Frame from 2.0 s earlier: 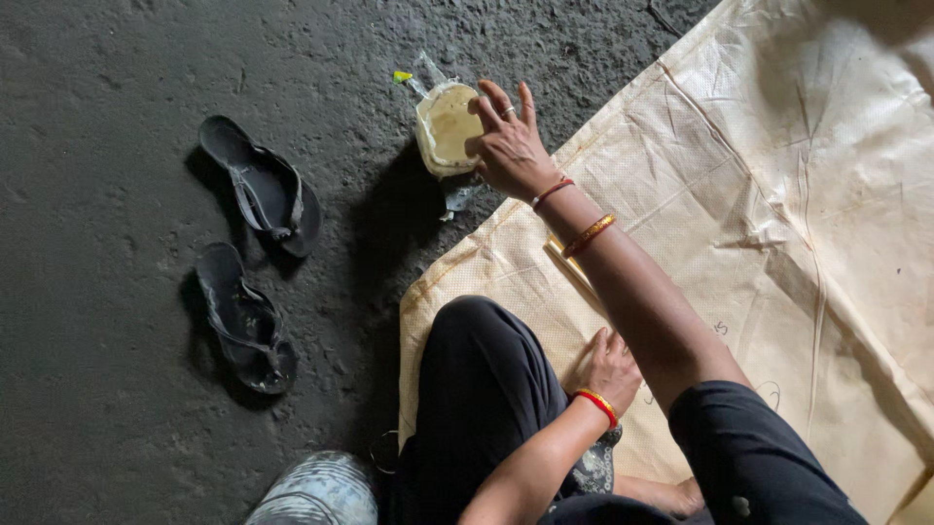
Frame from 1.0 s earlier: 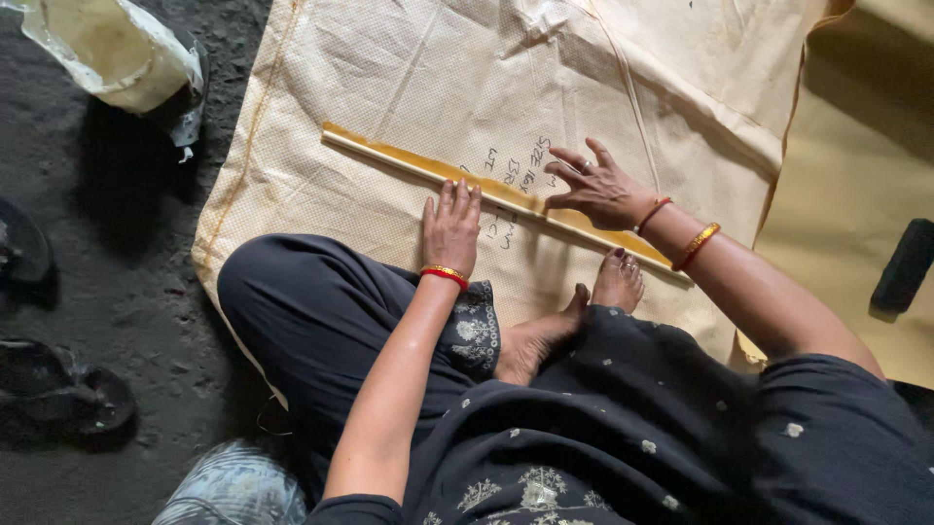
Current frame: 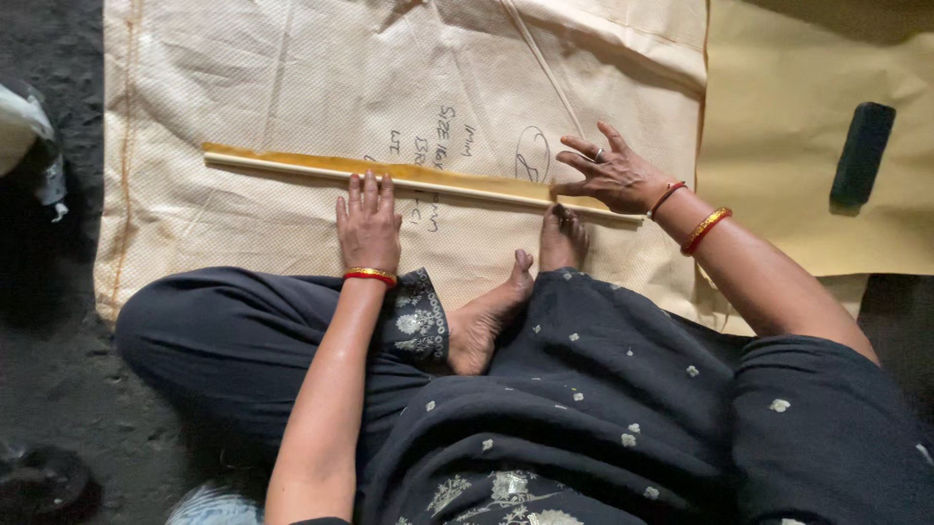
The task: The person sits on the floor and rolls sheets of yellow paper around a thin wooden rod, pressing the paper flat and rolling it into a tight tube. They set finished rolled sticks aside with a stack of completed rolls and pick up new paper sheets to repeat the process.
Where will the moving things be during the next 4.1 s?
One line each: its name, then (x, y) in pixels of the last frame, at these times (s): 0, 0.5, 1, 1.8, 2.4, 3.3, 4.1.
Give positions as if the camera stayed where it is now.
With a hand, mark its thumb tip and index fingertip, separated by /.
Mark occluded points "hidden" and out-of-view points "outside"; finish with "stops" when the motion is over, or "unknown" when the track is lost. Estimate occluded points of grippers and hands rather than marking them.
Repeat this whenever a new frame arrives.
yellow paper tube rolled around a thin rod: (423, 185) (410, 187) (405, 188) (408, 186) (412, 185) (414, 185) (399, 186)
left hand: (401, 216)/(386, 174) (390, 218)/(376, 178) (382, 220)/(368, 181) (388, 218)/(372, 177) (392, 216)/(377, 176) (393, 216)/(378, 175) (382, 218)/(366, 178)
right hand: (587, 187)/(556, 192) (639, 204)/(599, 207) (664, 213)/(631, 212) (612, 213)/(576, 200) (549, 201)/(520, 184) (581, 195)/(555, 192) (641, 210)/(603, 212)

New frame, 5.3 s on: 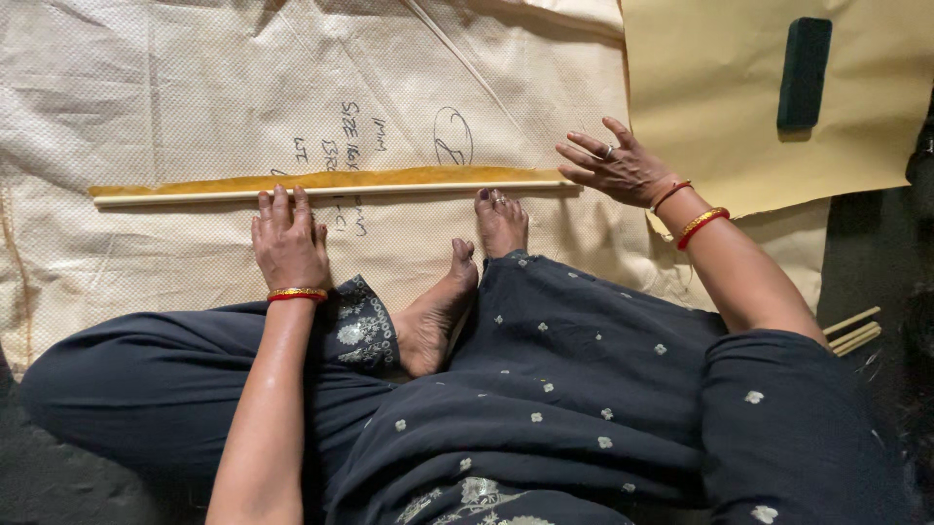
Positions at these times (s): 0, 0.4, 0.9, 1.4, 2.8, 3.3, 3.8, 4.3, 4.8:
yellow paper tube rolled around a thin rod: (337, 188) (349, 186) (377, 191) (379, 166) (385, 236) (383, 189) (384, 176) (399, 223) (392, 164)
left hand: (323, 226)/(298, 188) (330, 224)/(303, 185) (352, 210)/(308, 175) (331, 132)/(281, 96) (344, 245)/(339, 230) (307, 148)/(256, 107) (301, 194)/(272, 191) (301, 208)/(249, 180) (320, 178)/(284, 166)
right hand: (588, 177)/(557, 170) (504, 159)/(506, 126) (445, 135)/(485, 106) (391, 119)/(440, 89) (517, 224)/(547, 188) (505, 123)/(541, 90) (455, 183)/(477, 136) (454, 178)/(479, 137) (524, 159)/(562, 109)

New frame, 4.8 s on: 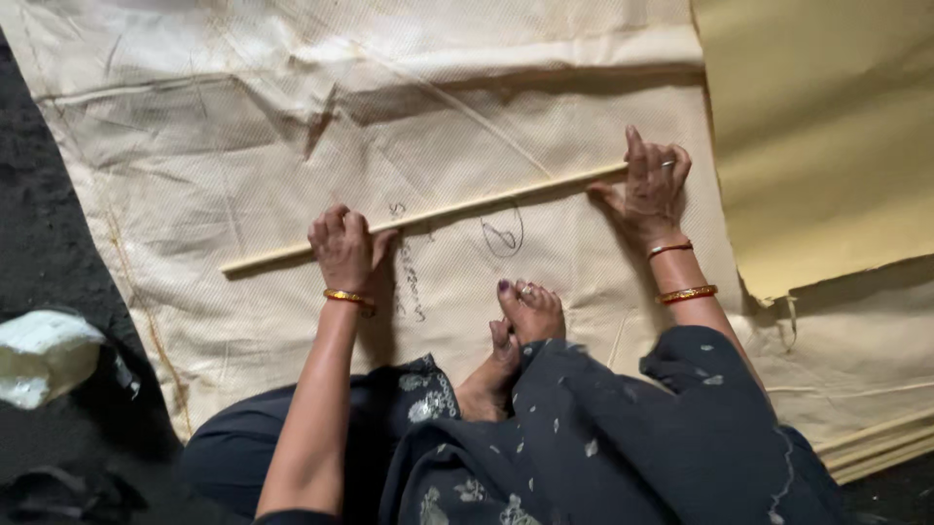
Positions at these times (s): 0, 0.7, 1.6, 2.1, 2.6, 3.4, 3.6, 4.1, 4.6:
yellow paper tube rolled around a thin rod: (450, 213) (431, 247) (428, 268) (408, 215) (478, 270) (471, 266) (467, 239) (463, 237) (456, 230)
left hand: (385, 233)/(354, 223) (342, 214)/(288, 195) (435, 242)/(389, 224) (376, 203)/(339, 194) (395, 282)/(346, 267) (292, 308)/(251, 300) (269, 257)/(222, 243) (270, 261)/(216, 246) (308, 230)/(259, 209)
right hand: (591, 188)/(634, 130) (564, 159)/(606, 109) (568, 216)/(609, 172) (527, 193)/(551, 133) (593, 236)/(639, 192) (614, 236)/(651, 190) (608, 175)/(651, 126) (602, 192)/(649, 130) (619, 184)/(668, 139)

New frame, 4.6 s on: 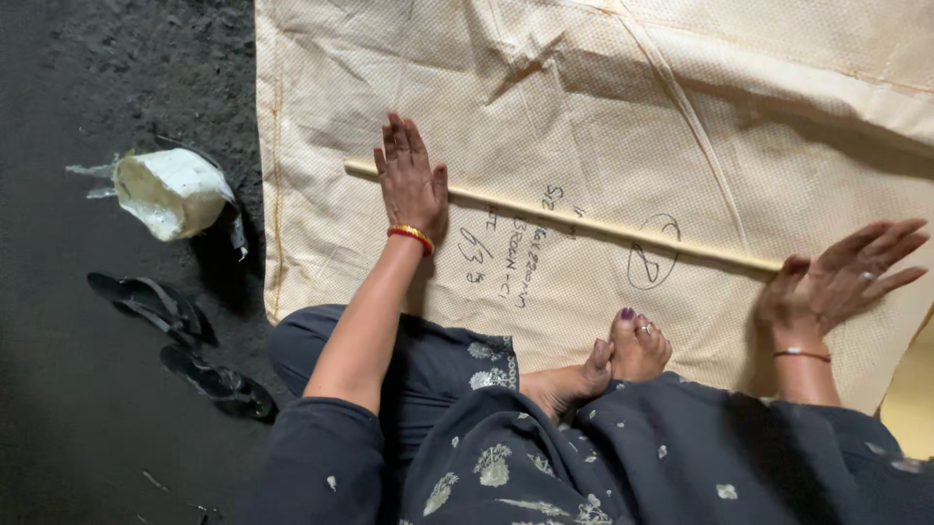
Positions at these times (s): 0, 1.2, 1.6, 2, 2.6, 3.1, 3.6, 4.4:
yellow paper tube rolled around a thin rod: (591, 222) (596, 186) (589, 168) (548, 267) (557, 232) (538, 247) (551, 238) (585, 204)
left hand: (443, 159)/(405, 118) (563, 99)/(538, 51) (535, 172)/(506, 150) (491, 257)/(453, 223) (512, 172)/(474, 127) (631, 239)/(625, 187) (631, 222)/(620, 167) (558, 116)/(520, 67)
right hand: (795, 249)/(887, 225) (819, 157)/(930, 104) (767, 222)/(871, 180) (700, 300)/(765, 263) (715, 229)/(784, 179) (718, 253)/(785, 220) (713, 250)/(792, 214) (772, 177)/(866, 135)

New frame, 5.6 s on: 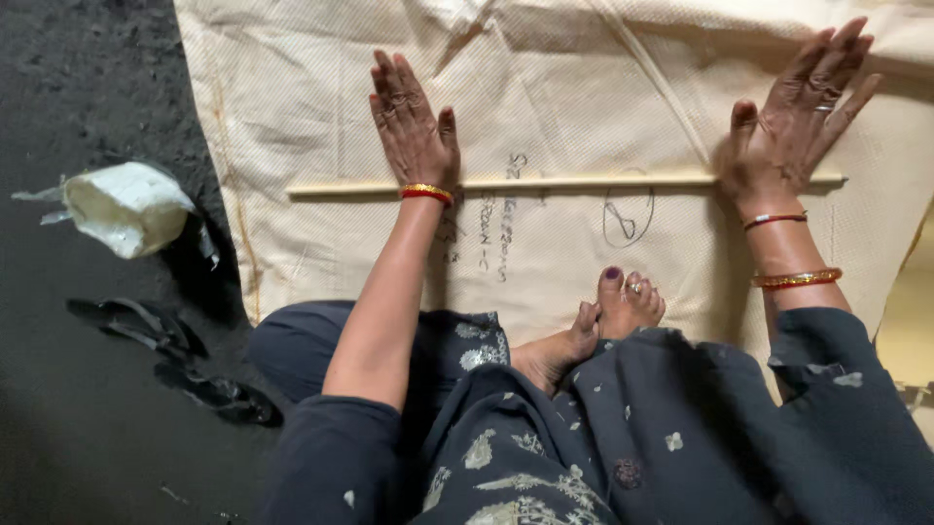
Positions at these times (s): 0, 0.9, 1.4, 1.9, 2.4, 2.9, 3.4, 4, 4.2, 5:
yellow paper tube rolled around a thin rod: (563, 184) (558, 161) (558, 246) (572, 196) (546, 208) (565, 211) (563, 201) (507, 215) (530, 181) (528, 227)
left hand: (450, 113)/(397, 70) (349, 97)/(298, 69) (385, 226)/(347, 200) (335, 109)/(281, 65) (455, 202)/(430, 192) (480, 189)/(432, 158) (508, 187)/(464, 144) (561, 177)/(531, 131) (579, 106)/(550, 53) (509, 193)/(476, 152)
right hand: (740, 112)/(825, 46) (796, 100)/(901, 43) (736, 249)/(794, 207) (796, 132)/(890, 64) (710, 247)/(772, 209) (631, 178)/(685, 113) (643, 184)/(717, 112) (663, 211)/(729, 173) (689, 135)/(768, 85) (688, 241)/(746, 201)

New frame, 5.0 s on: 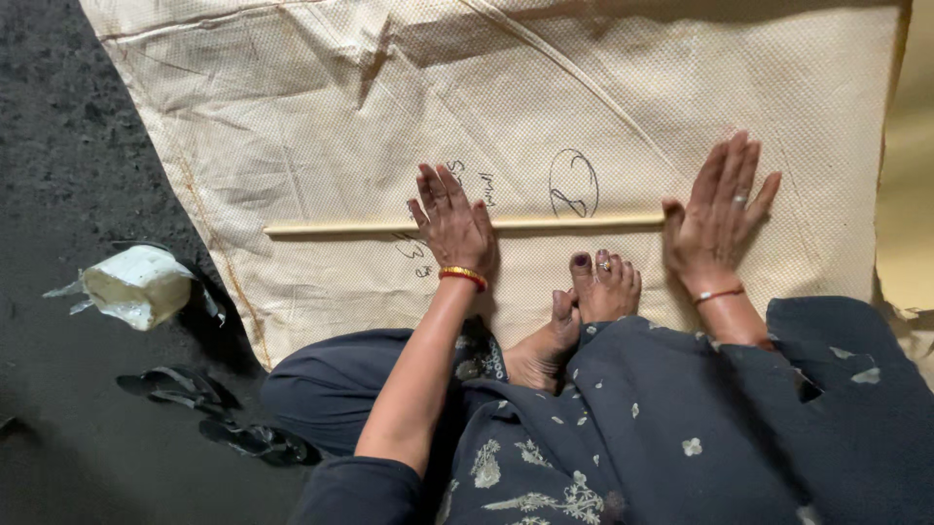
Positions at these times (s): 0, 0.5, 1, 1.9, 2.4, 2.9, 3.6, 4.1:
yellow paper tube rolled around a thin rod: (504, 225) (511, 206) (532, 226) (523, 214) (495, 162) (507, 217) (494, 187) (559, 224)
left hand: (480, 197)/(438, 165) (495, 178)/(447, 132) (430, 244)/(386, 225) (352, 244)/(307, 241) (300, 151)/(248, 149) (454, 213)/(411, 186) (450, 154)/(394, 117) (474, 222)/(431, 200)
right hand: (664, 203)/(716, 150) (666, 170)/(721, 102) (661, 183)/(718, 122) (687, 182)/(738, 117) (666, 60)/outside (702, 198)/(756, 136) (679, 141)/(750, 52) (688, 191)/(735, 132)

